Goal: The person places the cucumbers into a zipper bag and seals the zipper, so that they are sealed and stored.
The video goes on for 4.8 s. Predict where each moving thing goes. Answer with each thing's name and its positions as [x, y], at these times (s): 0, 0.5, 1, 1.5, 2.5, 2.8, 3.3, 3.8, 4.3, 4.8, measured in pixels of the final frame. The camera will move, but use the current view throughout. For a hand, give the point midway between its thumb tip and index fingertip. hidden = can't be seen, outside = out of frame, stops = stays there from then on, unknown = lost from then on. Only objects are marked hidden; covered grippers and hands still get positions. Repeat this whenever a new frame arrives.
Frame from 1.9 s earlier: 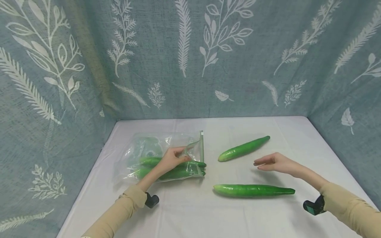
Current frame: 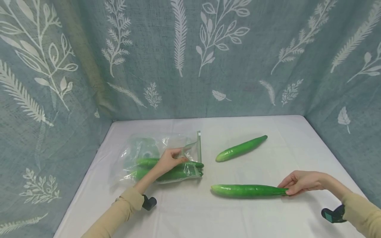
green cucumber: [249, 191] [247, 189] [247, 186] [247, 182] [246, 162] [244, 158] [238, 154] [230, 153] [222, 153] [215, 155]
right hand: [272, 189] [270, 179] [272, 173] [272, 170] [272, 157] [270, 155] [263, 152] [253, 152] [243, 151] [239, 152]

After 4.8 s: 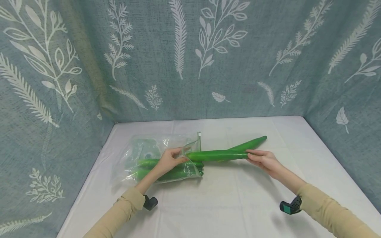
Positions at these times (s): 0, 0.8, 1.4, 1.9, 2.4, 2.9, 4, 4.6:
green cucumber: [215, 155] [209, 155] [201, 156] [192, 155] [186, 155] [179, 154] [176, 154] [176, 154]
right hand: [239, 153] [231, 153] [223, 154] [211, 156] [203, 158] [195, 157] stops

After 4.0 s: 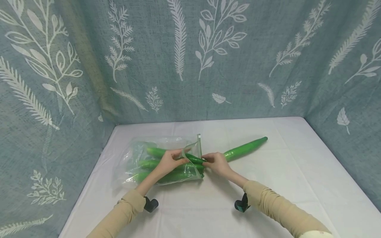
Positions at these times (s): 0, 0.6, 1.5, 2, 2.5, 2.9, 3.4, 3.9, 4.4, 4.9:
right hand: [194, 159] [197, 158] [203, 159] [215, 160] [228, 151] [241, 142] [253, 136] [256, 138] [254, 139] [258, 144]

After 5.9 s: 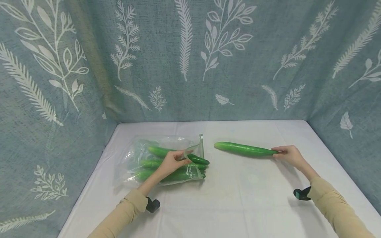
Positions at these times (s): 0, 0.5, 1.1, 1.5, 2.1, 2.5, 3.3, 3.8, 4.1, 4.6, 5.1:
green cucumber: [244, 149] [244, 149] [244, 148] [244, 144] [247, 141] [244, 144] [235, 151] [227, 154] [223, 153] [217, 153] [212, 153]
right hand: [262, 151] [262, 149] [263, 151] [262, 148] [269, 146] [267, 148] [255, 149] [248, 150] [245, 150] [238, 151] [233, 152]

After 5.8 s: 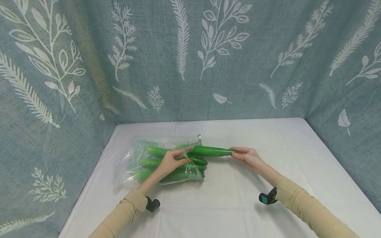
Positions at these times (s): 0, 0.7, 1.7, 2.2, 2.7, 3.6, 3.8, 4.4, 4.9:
green cucumber: [203, 151] [195, 149] [187, 147] [182, 147] stops
right hand: [223, 150] [213, 150] [203, 148] [199, 148] [196, 149] [195, 150] [195, 150] [202, 152] [204, 163]

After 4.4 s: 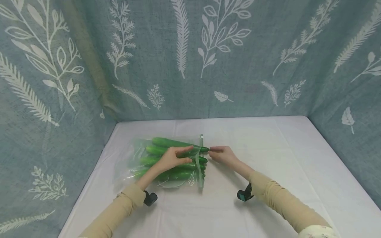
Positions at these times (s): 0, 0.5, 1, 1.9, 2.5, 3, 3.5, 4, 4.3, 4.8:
clear zipper bag with cucumbers: [162, 163] [162, 164] [162, 164] [167, 165] [194, 156] [200, 150] [196, 155] [197, 155] [196, 153] [197, 151]
left hand: [186, 152] [183, 145] [189, 136] [190, 131] [172, 107] [170, 101] [188, 99] [191, 102] [180, 97] [159, 97]
right hand: [202, 150] [204, 162] [194, 181] [198, 186] [233, 139] [242, 119] [200, 102] [192, 105] [206, 111] [242, 122]

